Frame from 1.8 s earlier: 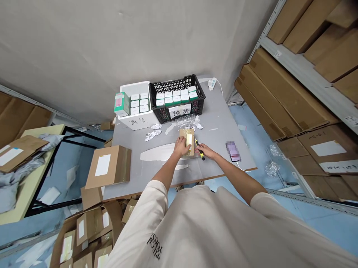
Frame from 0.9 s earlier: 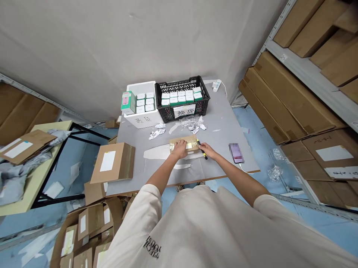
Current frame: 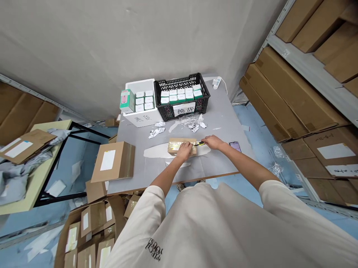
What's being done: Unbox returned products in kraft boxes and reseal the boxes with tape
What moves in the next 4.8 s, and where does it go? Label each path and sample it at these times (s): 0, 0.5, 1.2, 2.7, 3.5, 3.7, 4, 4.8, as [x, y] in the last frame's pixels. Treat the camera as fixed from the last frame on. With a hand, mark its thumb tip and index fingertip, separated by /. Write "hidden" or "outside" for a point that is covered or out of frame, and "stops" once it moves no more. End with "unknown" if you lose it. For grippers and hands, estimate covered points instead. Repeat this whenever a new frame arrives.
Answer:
black and yellow utility knife: [203, 143] [209, 152] [207, 150] [208, 145] [211, 145] [209, 145] [207, 145] [210, 141]
left hand: [190, 154]/[193, 147] [191, 154]/[193, 147] [188, 146]/[190, 140] [190, 145]/[190, 140] [194, 144]/[195, 139] stops
right hand: [205, 144]/[203, 144] [208, 152]/[209, 154] [207, 152]/[204, 148] [208, 148]/[205, 143] [212, 148]/[208, 143] [209, 149]/[205, 144] [207, 149]/[203, 144] [211, 145]/[208, 140]

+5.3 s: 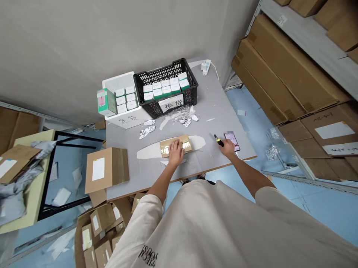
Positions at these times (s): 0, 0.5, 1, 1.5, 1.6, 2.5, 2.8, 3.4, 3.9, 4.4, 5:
left hand: [183, 149]/[183, 143] [172, 155]/[171, 148] [162, 153]/[157, 148] [162, 155]/[160, 149] [162, 155]/[161, 149] [167, 162]/[173, 154] [167, 163]/[170, 151] [167, 161]/[163, 142] [167, 161]/[163, 142] [167, 161]/[160, 141] [167, 161]/[159, 141]
right hand: [220, 146]/[221, 142] [220, 144]/[220, 140] [194, 143]/[191, 139] [185, 139]/[182, 133] [184, 140]/[181, 133] [182, 145]/[181, 135] [181, 146]/[181, 137] [180, 146]/[181, 137] [188, 143]/[184, 135] [191, 143]/[188, 140] [164, 151]/[165, 152]

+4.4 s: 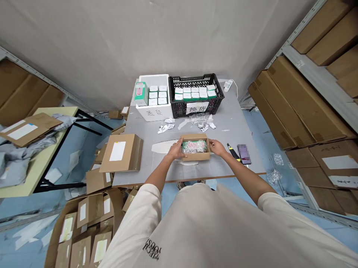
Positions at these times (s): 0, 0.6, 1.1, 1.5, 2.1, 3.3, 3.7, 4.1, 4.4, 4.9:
green and white product carton: [194, 147] [189, 146] [184, 146] [184, 147] [184, 148] [184, 147] [187, 144] [190, 139] [196, 129] [221, 130]
right hand: [211, 145]/[208, 142] [185, 147]/[185, 148] [188, 148]/[187, 146] [188, 151]/[186, 144] [188, 152]/[186, 145] [187, 151]/[186, 144] [191, 148]/[190, 139] [194, 140]/[194, 132] [200, 128]/[202, 121] [222, 130]/[229, 126]

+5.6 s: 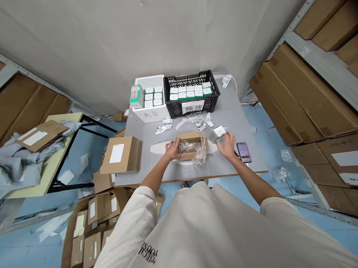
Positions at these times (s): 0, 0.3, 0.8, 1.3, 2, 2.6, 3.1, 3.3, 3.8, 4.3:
small kraft cardboard box: [190, 147] [190, 146] [190, 146] [190, 146] [178, 137] [160, 134] stops
green and white product carton: [217, 135] [217, 134] [217, 134] [217, 134] [217, 134] [217, 134] [217, 134] [220, 133] [212, 137] [199, 143]
clear bubble wrap: [196, 149] [190, 148] [157, 134] stops
left hand: [183, 157]/[179, 138] [182, 157]/[180, 138] [177, 146]/[180, 140] [188, 161]/[187, 153] [172, 151]/[177, 142] [159, 150]/[162, 140] [174, 146]/[178, 138] [186, 146]/[190, 139] [198, 146]/[200, 138] [193, 147]/[196, 138]
right hand: [218, 142]/[221, 136] [203, 157]/[198, 153] [204, 145]/[203, 141] [201, 154]/[199, 149] [191, 147]/[190, 147] [170, 141]/[169, 141] [191, 136]/[189, 133] [207, 134]/[207, 130] [213, 139]/[215, 132] [203, 146]/[200, 140]

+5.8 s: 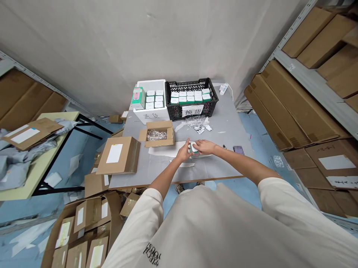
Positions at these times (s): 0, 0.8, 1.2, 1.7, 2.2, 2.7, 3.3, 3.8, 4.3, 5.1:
pale green bottle: hidden hidden hidden hidden [194, 147] [193, 146] [195, 145] [197, 134] [197, 130] [198, 130]
left hand: [193, 154]/[190, 138] [195, 154]/[195, 139] [194, 153]/[197, 142] [194, 153]/[195, 144] [193, 153]/[191, 152] [194, 154]/[192, 147] [193, 153]/[192, 137] [198, 145]/[194, 135] [198, 139]/[194, 132] [199, 138]/[195, 128]
right hand: [197, 152]/[194, 148] [196, 148]/[195, 141] [201, 145]/[196, 141] [203, 145]/[200, 144] [198, 147]/[197, 147] [195, 150]/[194, 147] [198, 143]/[198, 138] [202, 127]/[203, 120] [199, 135]/[197, 129] [201, 133]/[203, 131]

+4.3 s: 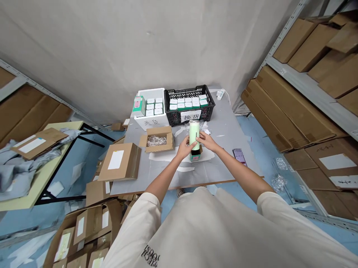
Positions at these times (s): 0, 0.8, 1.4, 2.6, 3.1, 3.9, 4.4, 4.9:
pale green bottle: [194, 134] [196, 134] [195, 135] [194, 136] [194, 136] [194, 137] [195, 138] [197, 141]
left hand: [196, 142]/[192, 136] [197, 141]/[192, 132] [197, 142]/[192, 133] [194, 140]/[192, 134] [191, 135]/[193, 135] [198, 146]/[192, 133] [200, 146]/[193, 135] [192, 151]/[191, 144]
right hand: [196, 139]/[194, 133] [198, 136]/[200, 134] [198, 137]/[199, 135] [198, 139]/[199, 134] [197, 136]/[198, 133] [197, 133]/[198, 125] [194, 134]/[195, 126] [199, 136]/[199, 127]

